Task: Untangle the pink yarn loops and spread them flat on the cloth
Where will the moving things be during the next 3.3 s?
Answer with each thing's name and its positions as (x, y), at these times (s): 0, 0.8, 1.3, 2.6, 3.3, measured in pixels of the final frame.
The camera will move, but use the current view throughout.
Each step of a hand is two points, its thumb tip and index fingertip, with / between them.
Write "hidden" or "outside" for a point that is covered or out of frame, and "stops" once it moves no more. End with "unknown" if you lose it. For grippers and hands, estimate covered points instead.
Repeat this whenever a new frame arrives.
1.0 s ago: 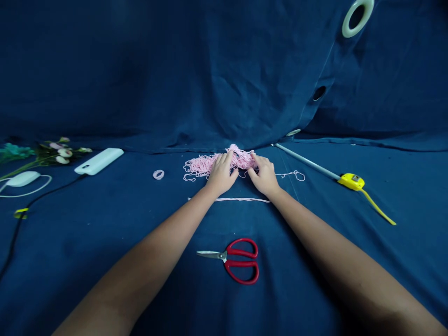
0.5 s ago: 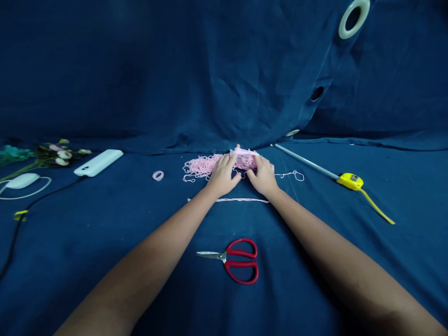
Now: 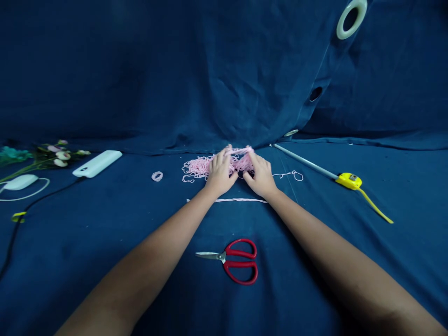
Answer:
left hand: (234, 171)/(233, 146) (229, 169)/(223, 150) (225, 165)/(219, 151) (225, 167)/(225, 160) (234, 170)/(237, 159)
right hand: (247, 171)/(248, 150) (252, 167)/(257, 147) (257, 164)/(260, 150) (256, 164)/(254, 160) (248, 170)/(243, 160)

